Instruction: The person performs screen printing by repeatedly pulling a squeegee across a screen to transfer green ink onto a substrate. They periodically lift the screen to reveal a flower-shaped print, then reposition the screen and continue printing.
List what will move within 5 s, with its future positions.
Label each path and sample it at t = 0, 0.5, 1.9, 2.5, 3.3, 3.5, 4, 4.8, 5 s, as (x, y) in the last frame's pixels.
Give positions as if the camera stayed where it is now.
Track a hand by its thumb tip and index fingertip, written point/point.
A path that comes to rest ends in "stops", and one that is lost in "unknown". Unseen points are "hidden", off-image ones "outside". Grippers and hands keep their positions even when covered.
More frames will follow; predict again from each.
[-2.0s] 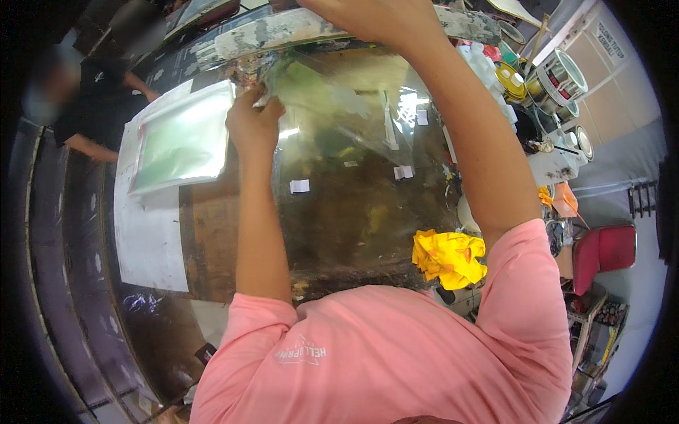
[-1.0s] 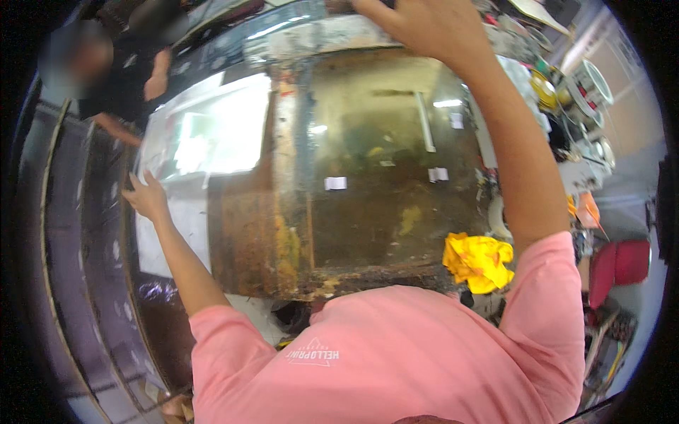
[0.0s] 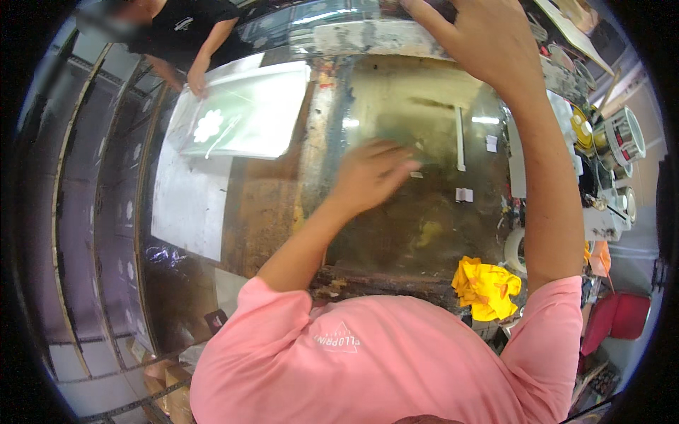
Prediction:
screen printing frame: (398, 38) (397, 38) (419, 38) (433, 50) (422, 126) (424, 125) (423, 125) (424, 94) (418, 70)
wooden squeegee: (414, 7) (415, 7) hidden hidden (425, 170) (425, 97) (424, 87) (442, 65) (435, 34)
clear plastic sheet: hidden (237, 118) (421, 134) (432, 143) stops
left hand: (406, 163)/(404, 144) (265, 138)/(259, 126) (477, 217)/(458, 158) (400, 139)/(367, 113) (377, 213)/(345, 177) (378, 212)/(344, 169) (378, 209)/(338, 161) (352, 116)/(300, 90) (349, 159)/(320, 140)
right hand: (413, 3)/(454, 16) (410, 4)/(453, 17) outside (411, 9)/(447, 17) (413, 179)/(418, 161) (407, 108)/(417, 97) (405, 93)/(415, 85) (419, 73)/(441, 55) (415, 29)/(446, 33)

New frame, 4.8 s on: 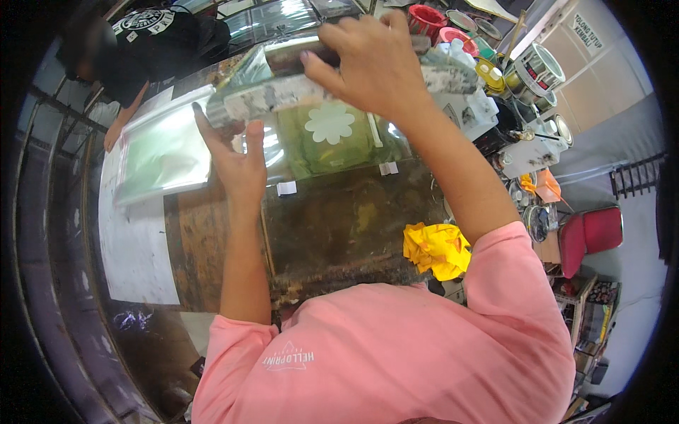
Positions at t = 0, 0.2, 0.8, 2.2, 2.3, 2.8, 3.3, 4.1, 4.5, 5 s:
screen printing frame: (324, 83) (312, 60) (314, 43) (291, 31) (296, 31) (289, 33) (301, 42) (299, 36) (299, 30) (304, 35)
wooden squeegee: (334, 51) (322, 23) (321, 12) outside outside (310, 3) (313, 8) hidden hidden hidden
clear plastic sheet: (331, 127) (331, 127) (336, 119) (168, 136) (168, 132) (164, 119) (164, 119) hidden hidden hidden
clear plastic sheet: hidden hidden hidden hidden hidden (167, 148) (167, 147) (313, 126) (326, 128) (328, 129)
left hand: (261, 121)/(211, 109) (271, 166)/(240, 155) (279, 133)/(275, 137) (121, 157)/(118, 159) (115, 162)/(111, 164) (185, 179)/(173, 172) (181, 169)/(176, 169) (367, 169)/(339, 138) (390, 199)/(364, 148) (393, 201)/(371, 148)
right hand: (314, 63)/(333, 42) (302, 23)/(334, 21) (298, 9)/(330, 5) outside outside outside (303, 6)/(337, 7) (297, 3)/(328, 4) outside outside

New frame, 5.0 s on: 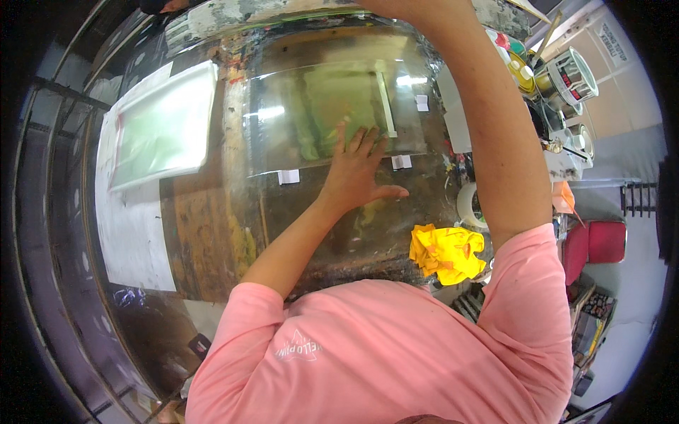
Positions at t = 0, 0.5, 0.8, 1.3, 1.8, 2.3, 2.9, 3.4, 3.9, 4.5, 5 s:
screen printing frame: (313, 7) (312, 20) (331, 86) (344, 98) (343, 97) (341, 96) (343, 71) (329, 22) (330, 6) outside (288, 7)
wooden squeegee: hidden hidden (355, 104) (361, 163) (337, 57) (346, 81) (356, 65) outside outside hidden hidden
clear plastic sheet: (337, 114) (332, 129) (332, 129) (332, 129) (332, 129) (332, 129) (332, 129) (341, 109) (349, 102) (312, 75) (161, 138)
left hand: (403, 196)/(383, 136) (344, 132)/(302, 102) (299, 158)/(257, 126) (313, 194)/(270, 161) (312, 199)/(266, 158) (311, 195)/(261, 157) (266, 121)/(221, 103) (268, 161)/(255, 157) (270, 76)/(264, 81) (202, 97)/(200, 101) (105, 154)/(103, 158)
right hand: outside outside (337, 116)/(346, 65) (353, 178)/(355, 158) (325, 66)/(334, 56) (332, 91)/(340, 79) (336, 79)/(356, 56) outside outside outside outside

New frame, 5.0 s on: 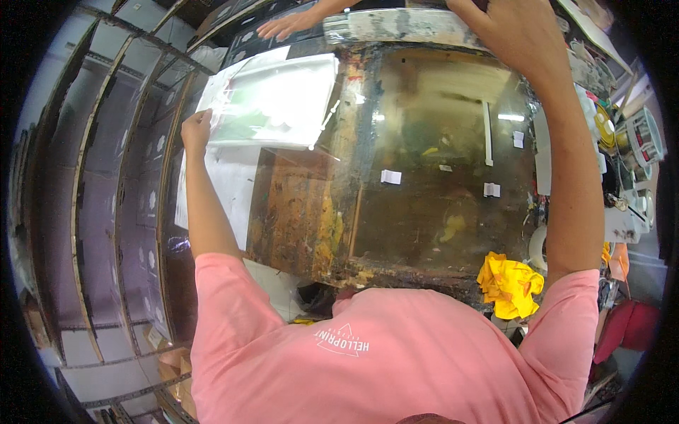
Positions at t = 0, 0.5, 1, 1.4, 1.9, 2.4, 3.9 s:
screen printing frame: (424, 28) (429, 27) (447, 28) (440, 30) stops
clear plastic sheet: (271, 111) (308, 95) hidden hidden hidden hidden hidden
left hand: (209, 110)/(206, 114) (420, 129)/(419, 116) (520, 133)/(510, 100) (521, 141)/(505, 101) (523, 149)/(509, 107) (534, 146)/(516, 100) (444, 164)/(428, 135)

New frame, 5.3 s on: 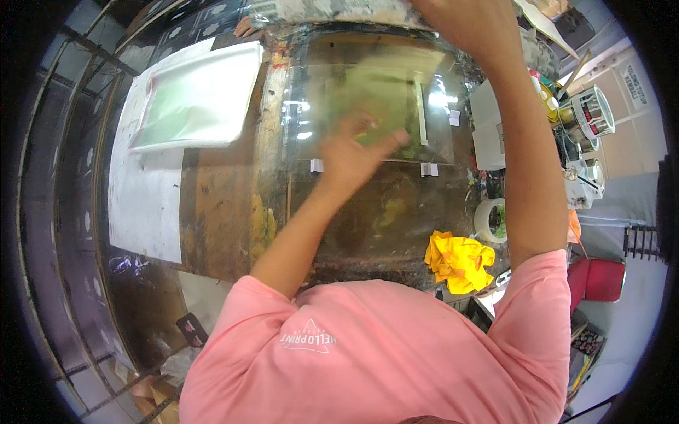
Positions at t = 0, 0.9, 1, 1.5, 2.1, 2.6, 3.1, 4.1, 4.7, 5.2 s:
screen printing frame: (371, 11) (384, 97) (383, 98) (382, 98) (391, 91) (398, 28) (394, 7) (373, 5) (389, 16) (393, 9)
wooden squeegee: hidden (388, 142) (386, 104) (384, 51) (398, 135) outside outside outside outside outside
clear plastic sheet: (369, 111) hidden hidden hidden hidden (376, 110) (381, 106) (222, 68) (222, 68) hidden
clear plastic sheet: hidden hidden hidden hidden hidden hidden hidden (191, 104) (189, 98) (373, 103)
left hand: (396, 139)/(364, 112) (340, 192)/(303, 148) (340, 192)/(302, 146) (338, 190)/(297, 142) (334, 153)/(290, 119) (299, 151)/(275, 139) (328, 84)/(322, 97) (210, 124)/(189, 111) (236, 96)/(230, 96) (419, 188)/(405, 131)
right hand: outside (376, 150)/(381, 132) (373, 115)/(379, 100) (367, 55)/(376, 47) (385, 137)/(402, 121) outside/(427, 1) outside outside outside outside

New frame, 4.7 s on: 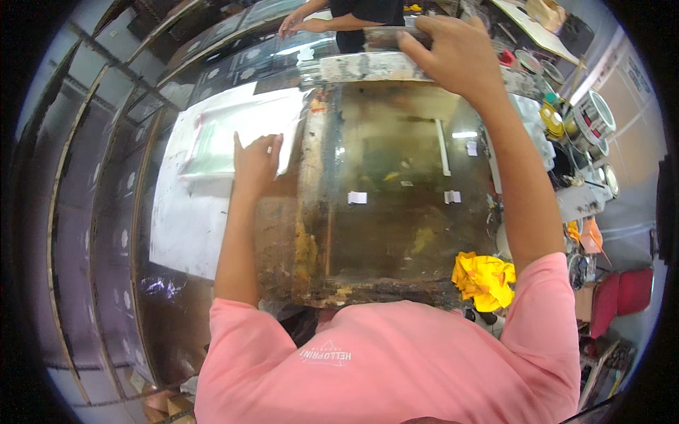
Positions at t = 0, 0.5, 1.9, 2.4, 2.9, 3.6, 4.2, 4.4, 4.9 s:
screen printing frame: (403, 68) (405, 62) (396, 59) (398, 60) (396, 62) (394, 88) (409, 136) stops
wooden squeegee: (414, 40) (407, 36) hidden hidden hidden (412, 60) (416, 196) (412, 165) (404, 92)
clear plastic sheet: (242, 136) (400, 143) (399, 145) (399, 146) (400, 149) (395, 150) hidden hidden hidden
left hand: (284, 136)/(277, 137) (445, 216)/(430, 166) (455, 218)/(430, 164) (454, 220)/(433, 169) (455, 217)/(435, 168) (387, 150)/(360, 134) (374, 218)/(342, 181) (373, 223)/(342, 185) (372, 221)/(337, 179)
right hand: (403, 38)/(423, 29) (402, 29)/(417, 32) (403, 27)/(431, 39) (403, 29)/(430, 39) (403, 30)/(430, 39) (409, 61)/(428, 49) (407, 207)/(410, 191) (403, 176)/(405, 159) (390, 96)/(398, 90)

